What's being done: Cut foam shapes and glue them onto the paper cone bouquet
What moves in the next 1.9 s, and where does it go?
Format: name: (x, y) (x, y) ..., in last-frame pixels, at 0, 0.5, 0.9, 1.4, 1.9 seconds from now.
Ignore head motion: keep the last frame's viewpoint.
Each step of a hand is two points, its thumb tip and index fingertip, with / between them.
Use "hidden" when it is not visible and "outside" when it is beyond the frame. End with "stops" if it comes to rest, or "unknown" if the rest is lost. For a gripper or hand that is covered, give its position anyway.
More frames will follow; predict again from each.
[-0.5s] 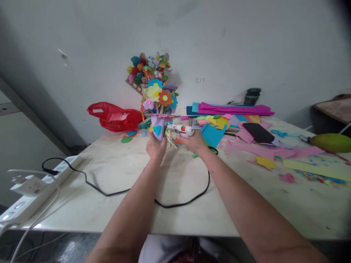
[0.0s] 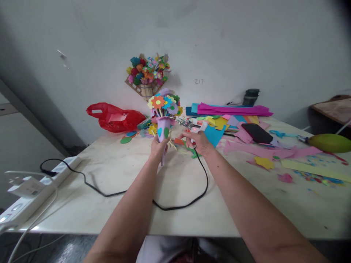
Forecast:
lilac paper cone bouquet with foam flowers: (164, 121) (173, 123) (175, 124) (176, 125) (171, 125)
left hand: (170, 137)/(165, 137) (177, 139)/(173, 139) (179, 139)/(174, 139) (179, 141)/(175, 141) (170, 140)/(172, 141)

